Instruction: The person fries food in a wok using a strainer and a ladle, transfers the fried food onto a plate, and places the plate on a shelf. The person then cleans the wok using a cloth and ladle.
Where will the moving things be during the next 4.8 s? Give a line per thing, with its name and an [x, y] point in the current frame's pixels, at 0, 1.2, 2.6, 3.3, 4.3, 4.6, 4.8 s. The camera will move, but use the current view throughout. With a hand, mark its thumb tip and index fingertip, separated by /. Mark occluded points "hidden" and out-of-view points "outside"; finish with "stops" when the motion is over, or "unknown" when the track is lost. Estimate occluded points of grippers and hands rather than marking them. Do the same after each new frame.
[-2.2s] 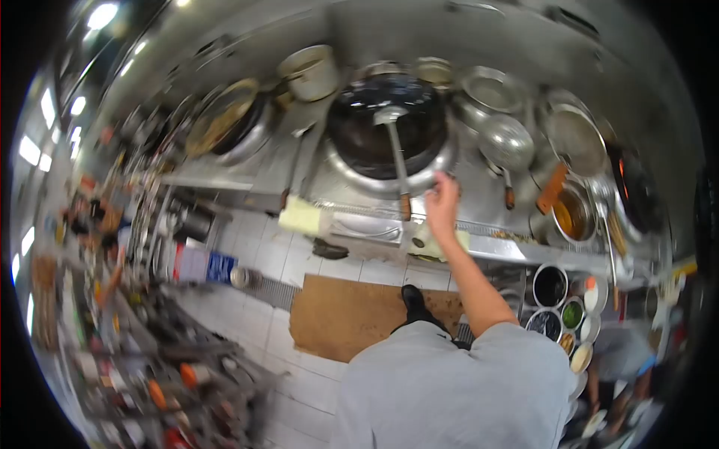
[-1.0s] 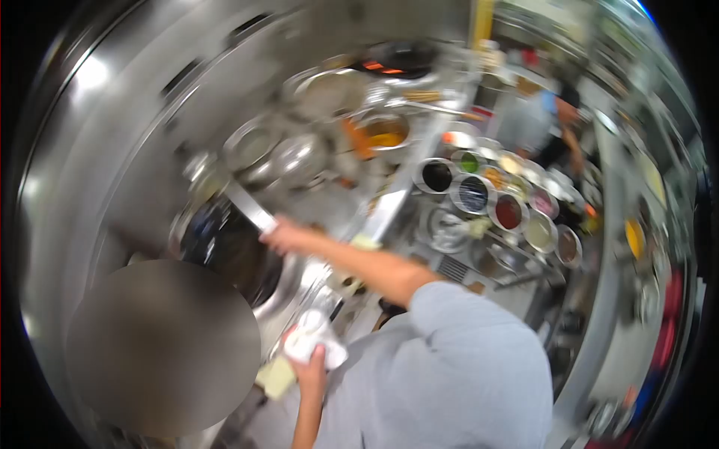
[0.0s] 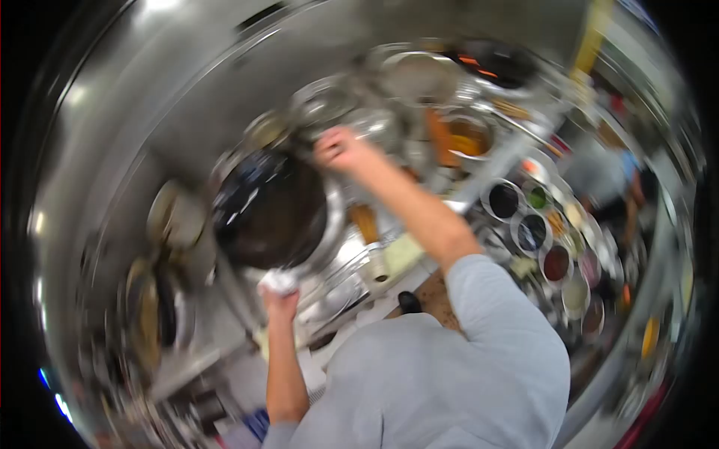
long-handled steel ladle: [311, 137] [317, 219] [319, 195] [340, 113] [311, 218] [295, 254] [275, 236]
large black wok: [270, 210] [267, 209] [279, 161] [269, 213] stops
folded white cloth: [279, 282] [265, 273] [253, 199] [272, 281] [277, 270] stops
left hand: [261, 274]/[271, 277] [263, 262]/[267, 261] [260, 206]/[235, 190] [269, 273]/[263, 274] [274, 260]/[279, 258] [273, 259]/[277, 258] [271, 260]/[273, 260]
right hand: [324, 131]/[335, 133] [332, 271]/[340, 248] [335, 259]/[344, 228] [345, 141]/[348, 138] [328, 231]/[336, 236] [313, 270]/[321, 273] [322, 266]/[313, 241]

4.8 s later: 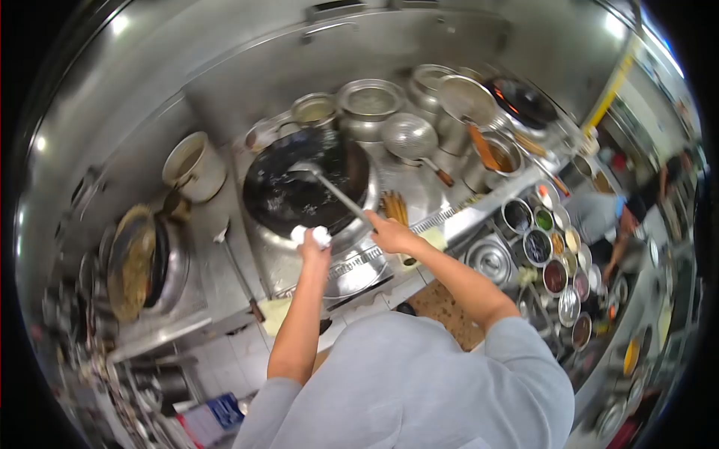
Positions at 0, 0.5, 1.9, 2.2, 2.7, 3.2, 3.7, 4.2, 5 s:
large black wok: [306, 181] [322, 172] stops
folded white cloth: [311, 237] [334, 280] [578, 395] [615, 433] hidden hidden hidden hidden hidden
left hand: [309, 223]/[309, 224] [324, 269]/[334, 265] [590, 394]/[584, 394] [625, 434]/[620, 435] unknown
right hand: [374, 231]/[368, 207] [421, 269]/[422, 256] outside outside outside outside outside outside outside/[544, 448]

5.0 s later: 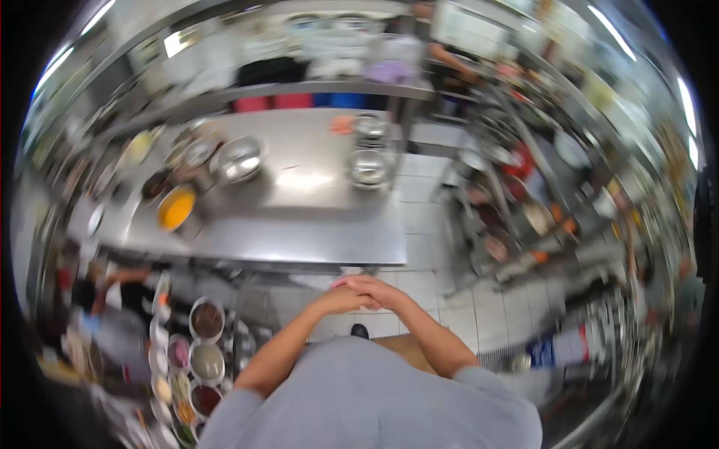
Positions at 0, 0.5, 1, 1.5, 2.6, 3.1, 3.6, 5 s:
left hand: [371, 299]/[374, 297] [392, 306]/[401, 299] [398, 351]/[426, 338] [419, 293]/[439, 292] [445, 372]/[458, 360] [440, 369]/[449, 356] [435, 344]/[442, 327] [414, 372]/[421, 361]
right hand: [349, 277]/[336, 283] [395, 298]/[378, 291] [388, 321]/[377, 319] [435, 338]/[441, 315] [450, 344]/[436, 327] [412, 342]/[390, 337] [439, 329]/[418, 320] [389, 351]/[383, 348]

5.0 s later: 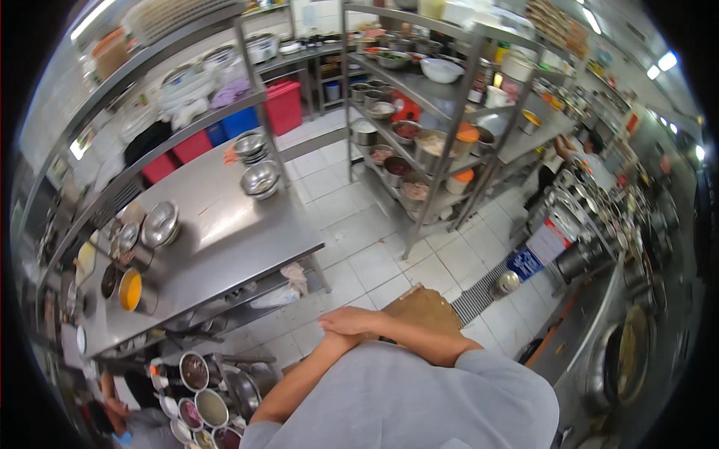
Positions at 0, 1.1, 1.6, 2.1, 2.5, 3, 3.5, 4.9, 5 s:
left hand: [369, 332]/[370, 319] [363, 332]/[363, 320] [359, 334]/[357, 324] [358, 337]/[356, 326] [366, 335]/[366, 324] stops
right hand: [322, 320]/[321, 320] [327, 320]/[327, 321] [328, 323]/[330, 326] stops

